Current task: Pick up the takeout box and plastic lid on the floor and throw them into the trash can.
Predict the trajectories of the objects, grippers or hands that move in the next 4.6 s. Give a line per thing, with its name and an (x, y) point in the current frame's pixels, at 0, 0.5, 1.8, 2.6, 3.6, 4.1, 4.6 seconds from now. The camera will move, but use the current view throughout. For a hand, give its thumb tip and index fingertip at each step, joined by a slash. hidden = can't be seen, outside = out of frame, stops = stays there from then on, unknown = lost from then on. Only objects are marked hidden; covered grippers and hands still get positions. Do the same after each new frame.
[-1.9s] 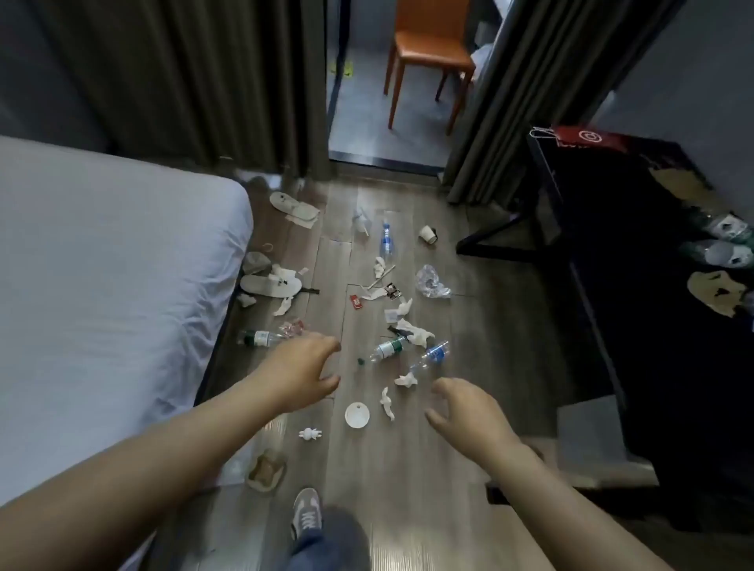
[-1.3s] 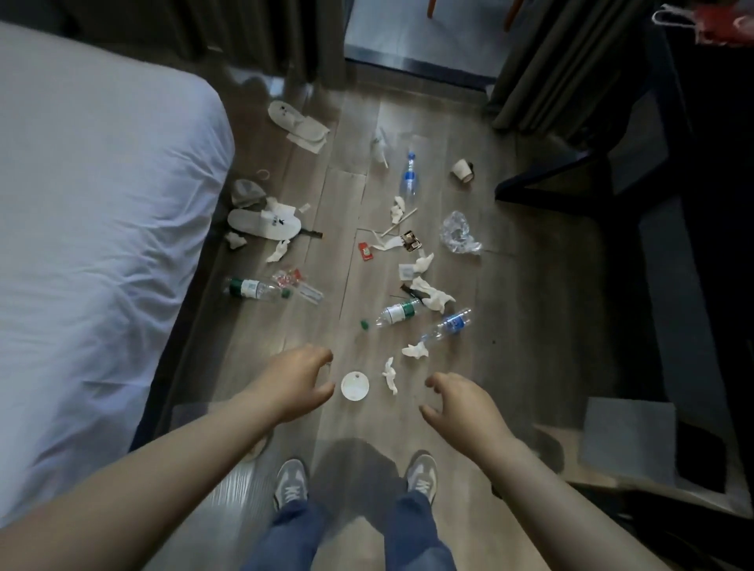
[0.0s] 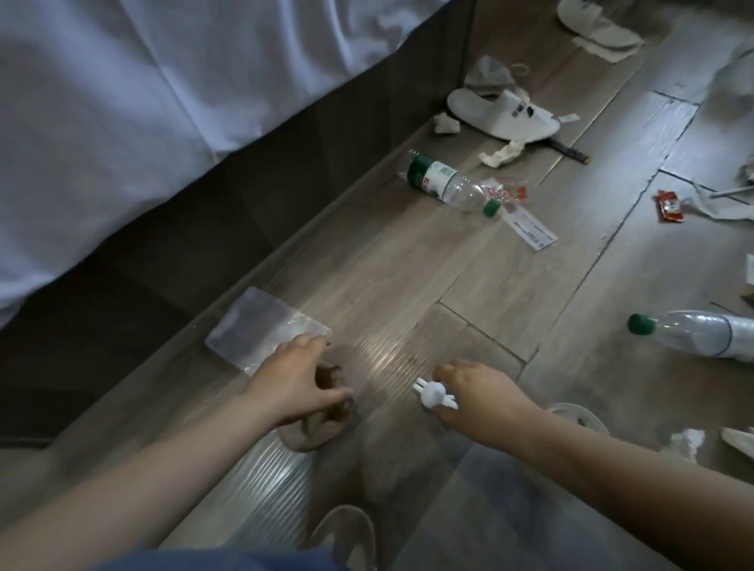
brown pulp takeout tray: (316, 414) (321, 402) (281, 354) (316, 366) (425, 380) (497, 413) (510, 412)
clear flat plastic bag: (264, 331) (264, 331) (270, 305) (300, 311) (414, 325) (489, 347) (499, 347)
small white rabbit figurine: (434, 394) (431, 394) (429, 396) (425, 392) (560, 414) (592, 453) (592, 453)
left hand: (354, 391)/(331, 339) (346, 442)/(326, 337) (303, 336)/(255, 286) (330, 337)/(281, 285) (423, 340)/(410, 332) (493, 365)/(485, 365) (505, 366)/(501, 365)
right hand: (432, 398)/(446, 391) (422, 403)/(423, 367) (409, 410)/(410, 361) (398, 407)/(405, 348) (537, 418)/(536, 369) (609, 441)/(630, 397) (699, 440)/outside

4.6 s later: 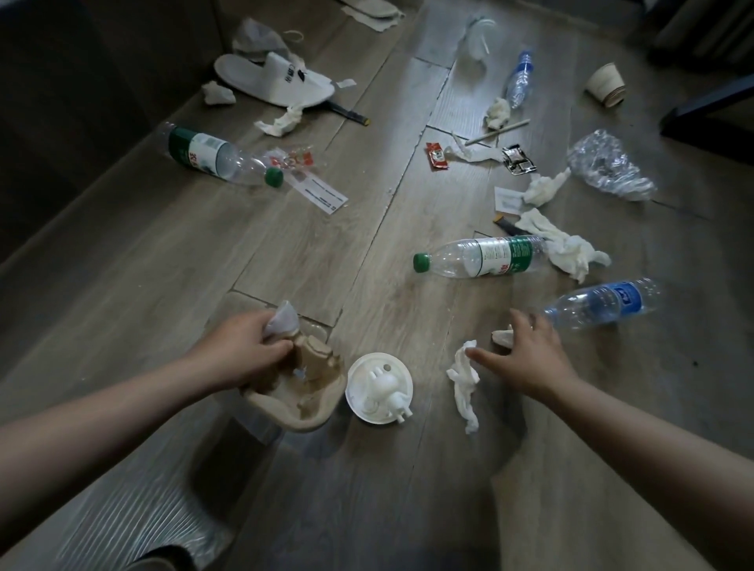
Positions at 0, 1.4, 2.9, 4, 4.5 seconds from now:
brown pulp takeout tray: (298, 384) (272, 367) hidden hidden hidden
clear flat plastic bag: (282, 320) (250, 316) hidden hidden hidden
small white rabbit figurine: (386, 394) (378, 382) hidden hidden hidden
long twisted white tissue: (464, 383) (402, 350) hidden hidden hidden
left hand: (293, 338)/(288, 338) (263, 332)/(250, 337) unknown
right hand: (469, 349)/(512, 309) (351, 407)/(390, 340) unknown

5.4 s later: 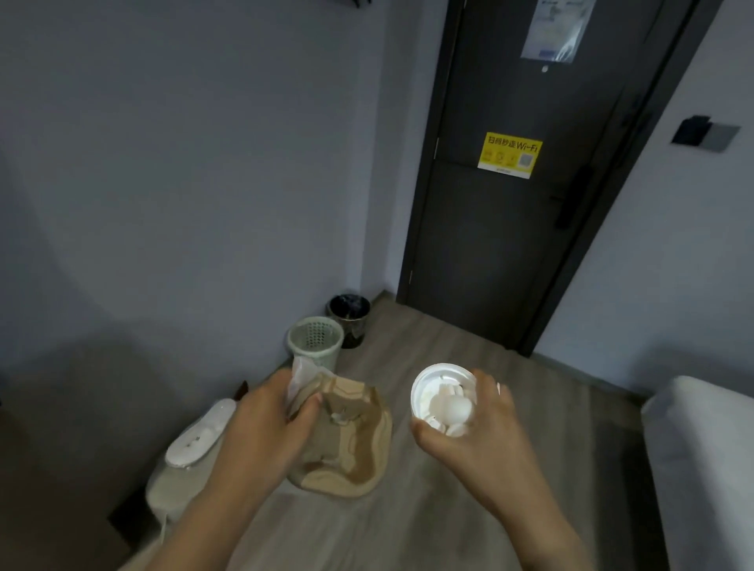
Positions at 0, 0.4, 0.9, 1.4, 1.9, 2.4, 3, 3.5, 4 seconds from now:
brown pulp takeout tray: (343, 436) (373, 320) (346, 250) (333, 229) (324, 241) (318, 290) (310, 294) hidden hidden
clear flat plastic bag: (303, 379) (343, 286) (326, 231) (315, 217) (305, 238) (300, 292) (316, 296) hidden hidden
round white plastic lid: (444, 398) (439, 267) (388, 216) (362, 204) (346, 217) (335, 260) (329, 290) (307, 296) (307, 296)
small white rabbit figurine: (457, 409) (444, 284) (395, 231) (367, 216) (349, 227) (338, 268) (333, 296) (320, 288) (307, 279)
long twisted white tissue: hidden hidden hidden hidden hidden hidden hidden (318, 302) (316, 282)
crumpled white tissue: hidden hidden hidden hidden hidden hidden hidden (314, 299) (314, 278)
left hand: (316, 390)/(313, 387) (355, 294)/(348, 292) (332, 231)/(326, 233) (322, 217)/(317, 220) (310, 242)/(308, 242) (306, 295)/(304, 295) (309, 316)/(305, 317) (305, 311)/(303, 312) (302, 286)/(300, 285)
right hand: (416, 424)/(454, 379) (422, 293)/(443, 273) (379, 237)/(395, 224) (356, 219)/(367, 208) (343, 229)/(346, 222) (333, 269)/(336, 266) (327, 300)/(330, 293) (318, 305)/(317, 299) (322, 282)/(320, 279)

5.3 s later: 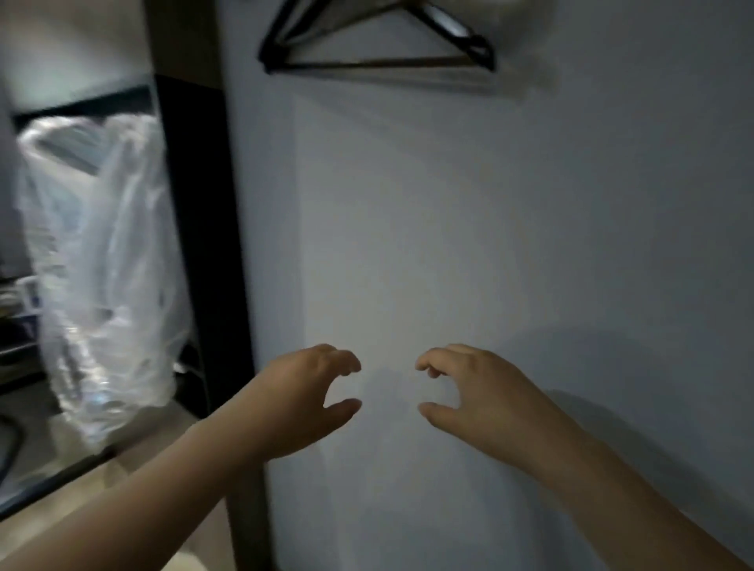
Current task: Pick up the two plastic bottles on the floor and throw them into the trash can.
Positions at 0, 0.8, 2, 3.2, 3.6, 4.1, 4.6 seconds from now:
left hand: (369, 397)/(371, 359) outside outside outside outside outside outside
right hand: (413, 401)/(407, 363) outside outside outside outside outside outside

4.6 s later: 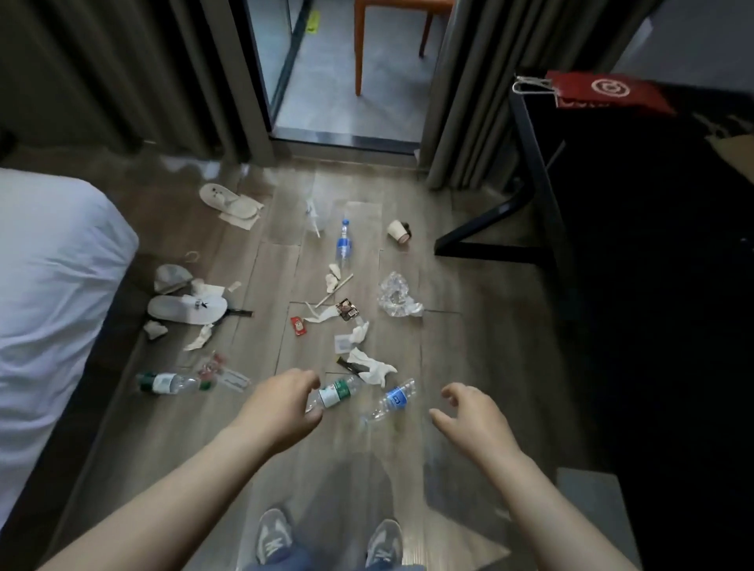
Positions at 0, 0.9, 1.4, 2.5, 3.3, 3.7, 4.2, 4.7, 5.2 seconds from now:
green-label plastic bottle: (331, 394) (331, 394) (334, 393) (362, 299) hidden hidden hidden hidden hidden
blue-label plastic bottle: (392, 401) (387, 402) (391, 398) (464, 301) hidden hidden hidden hidden hidden
left hand: (322, 400)/(320, 383) (328, 399)/(322, 387) (339, 398)/(334, 385) (391, 289)/(368, 284) unknown
right hand: (429, 408)/(439, 392) (381, 398)/(393, 396) (379, 391)/(411, 380) (442, 289)/(480, 277) unknown

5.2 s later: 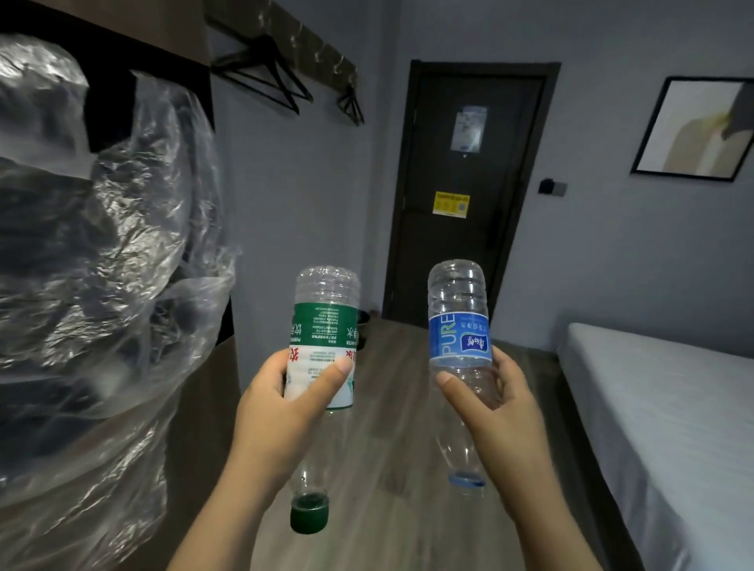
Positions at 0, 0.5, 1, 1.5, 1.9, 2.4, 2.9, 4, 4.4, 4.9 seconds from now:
green-label plastic bottle: (320, 383) (353, 303) (394, 257) (387, 230) (395, 224) (402, 213) (382, 222) (362, 277) (360, 278) hidden
blue-label plastic bottle: (461, 367) (423, 293) (443, 252) (424, 228) (423, 221) (428, 215) (408, 220) (384, 261) (378, 270) (358, 275)
left hand: (346, 361)/(335, 354) (366, 288)/(362, 288) (405, 247)/(399, 246) (395, 222)/(392, 223) (401, 217)/(398, 218) (407, 206)/(404, 208) (388, 218)/(383, 219) (366, 275)/(358, 280) (361, 277)/(355, 282) (357, 276)/(352, 278)
right hand: (440, 376)/(473, 336) (416, 296)/(435, 282) (438, 255)/(451, 246) (420, 230)/(432, 225) (420, 224)/(429, 219) (425, 216)/(432, 212) (406, 220)/(410, 218) (382, 261)/(383, 263) (376, 271)/(378, 273) (364, 275)/(364, 277)

